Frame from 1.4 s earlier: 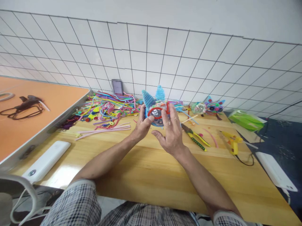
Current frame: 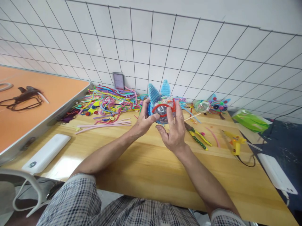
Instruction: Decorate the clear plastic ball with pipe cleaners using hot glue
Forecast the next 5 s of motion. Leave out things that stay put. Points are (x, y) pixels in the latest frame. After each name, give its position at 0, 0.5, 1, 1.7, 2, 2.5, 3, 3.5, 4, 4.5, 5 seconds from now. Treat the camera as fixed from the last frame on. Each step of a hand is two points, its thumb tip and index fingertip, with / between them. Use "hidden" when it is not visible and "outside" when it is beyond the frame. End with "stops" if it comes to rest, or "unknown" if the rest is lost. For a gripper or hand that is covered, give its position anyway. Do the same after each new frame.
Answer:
clear plastic ball with blue ears and red glasses: (162, 111) (162, 111) (162, 111) (162, 110) (161, 111) (161, 113) (167, 116) stops
left hand: (158, 114)/(154, 99) (159, 114)/(156, 98) (160, 113)/(156, 99) (157, 107)/(160, 99) (152, 105)/(161, 99) (148, 108)/(155, 106) (158, 113)/(163, 105) (161, 113)/(164, 105) (163, 116)/(161, 103) (164, 119)/(160, 106) (166, 122)/(161, 106)
right hand: (156, 127)/(169, 109) (155, 126)/(168, 109) (154, 124)/(167, 108) (156, 128)/(177, 105) (168, 127)/(182, 104) unknown

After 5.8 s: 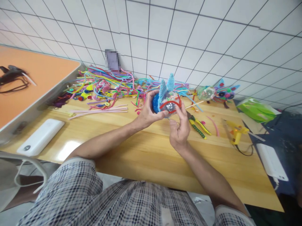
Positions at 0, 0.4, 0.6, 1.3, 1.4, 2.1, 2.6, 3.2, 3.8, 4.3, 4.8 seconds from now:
clear plastic ball with blue ears and red glasses: (166, 104) (166, 105) (166, 106) (166, 107) (167, 107) (162, 118) (162, 119) (161, 121) (161, 121) (162, 122) (164, 121)
left hand: (169, 113)/(159, 91) (172, 114)/(159, 94) (171, 115)/(159, 95) (171, 118)/(159, 96) (171, 117)/(160, 97) (168, 127)/(156, 109) (167, 128)/(156, 111) (165, 129)/(155, 112) (164, 129)/(154, 113) (167, 132)/(156, 114) (169, 132)/(158, 113)
right hand: (169, 122)/(175, 106) (174, 117)/(174, 108) (173, 116)/(175, 109) (173, 114)/(175, 109) (173, 113)/(174, 109) (168, 123)/(174, 115) (168, 125)/(170, 115) (169, 124)/(169, 117) (169, 124)/(168, 117) (169, 126)/(170, 120) (170, 126)/(173, 120)

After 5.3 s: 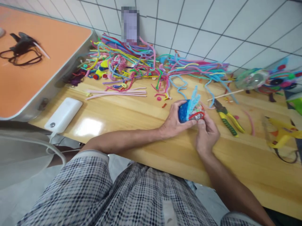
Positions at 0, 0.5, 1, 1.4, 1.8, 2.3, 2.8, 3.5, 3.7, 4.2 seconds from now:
clear plastic ball with blue ears and red glasses: (191, 112) (191, 112) (191, 112) (192, 112) (192, 113) (192, 113) (193, 113) (183, 105) stops
short red pipe cleaner piece: (164, 105) (164, 105) (164, 105) (164, 105) (164, 105) (164, 105) (164, 105) (159, 101) (160, 104) (176, 122)
left hand: (198, 125)/(186, 102) (197, 123)/(185, 100) (199, 123)/(187, 100) (199, 124)/(187, 99) (197, 127)/(189, 101) (196, 125)/(185, 99) (188, 112)/(181, 94) (161, 103)/(158, 103) (161, 108)/(161, 105) (172, 122)/(170, 124)
right hand: (198, 118)/(201, 112) (199, 118)/(201, 110) (199, 118)/(203, 111) (199, 118)/(204, 111) (201, 121)/(204, 113) (206, 122)/(204, 113) (217, 119)/(211, 113) (197, 130)/(193, 128) (186, 134)/(181, 132) (186, 131)/(184, 125)

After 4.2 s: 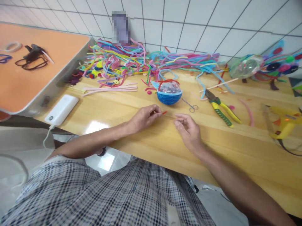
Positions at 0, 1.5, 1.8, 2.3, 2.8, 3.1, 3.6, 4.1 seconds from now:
short red pipe cleaner piece: (164, 113) (176, 121) stops
left hand: (160, 114)/(158, 115) (172, 122)/(171, 125) (173, 123)/(172, 126) (175, 125)/(173, 128) (175, 123)/(173, 126) (175, 122)/(169, 124) (175, 123)/(170, 126) (175, 122)/(172, 124)
right hand: (174, 121)/(173, 116) (176, 118)/(179, 122) (181, 117)/(180, 119) (174, 121)/(177, 124) (176, 120)/(178, 123) (178, 119)/(179, 120) (176, 122)/(179, 124) (176, 121)/(179, 123)

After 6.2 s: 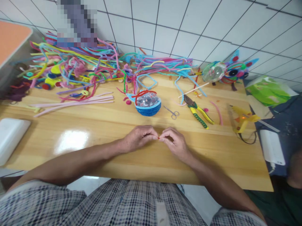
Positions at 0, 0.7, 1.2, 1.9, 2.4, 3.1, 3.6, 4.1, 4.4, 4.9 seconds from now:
clear plastic ball with blue ears and red glasses: (148, 104) (148, 104) (148, 104) (150, 104) (155, 115) (154, 115) (153, 117) (151, 119) stops
short red pipe cleaner piece: (159, 137) (159, 136) (153, 128) (153, 128) hidden hidden hidden hidden hidden hidden
left hand: (158, 137)/(157, 139) (159, 137)/(158, 138) (141, 111)/(134, 110) (147, 111)/(145, 101) (140, 117)/(149, 99) (159, 123)/(152, 100) (154, 121)/(151, 104) (150, 110)/(150, 104) (147, 105)/(151, 105) (149, 109)/(150, 104)
right hand: (158, 137)/(158, 140) (159, 135)/(160, 138) (166, 122)/(164, 125) (157, 99)/(160, 93) (156, 124)/(166, 109) (156, 124)/(167, 108) (158, 132)/(155, 122) (156, 134)/(152, 124) stops

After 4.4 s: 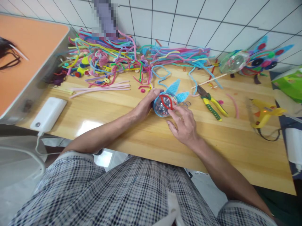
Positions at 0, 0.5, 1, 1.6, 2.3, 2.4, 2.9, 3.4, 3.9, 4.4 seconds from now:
clear plastic ball with blue ears and red glasses: (164, 105) (163, 105) (163, 105) (165, 105) (166, 106) (166, 106) (170, 106) stops
left hand: (162, 89)/(164, 93) (163, 93)/(163, 92) (163, 93)/(163, 92) (161, 97)/(163, 92) (160, 99)/(158, 94) (160, 99)/(158, 94) (159, 101)/(157, 94) (160, 103)/(159, 92) (160, 105)/(159, 93) (162, 110)/(161, 96)
right hand: (167, 121)/(164, 111) (167, 121)/(164, 111) (167, 120)/(167, 110) (170, 119)/(169, 109) (166, 116)/(180, 99) (166, 115)/(179, 99) (170, 117)/(186, 99) (173, 118)/(186, 98) (173, 119)/(185, 98) (176, 117)/(182, 98)

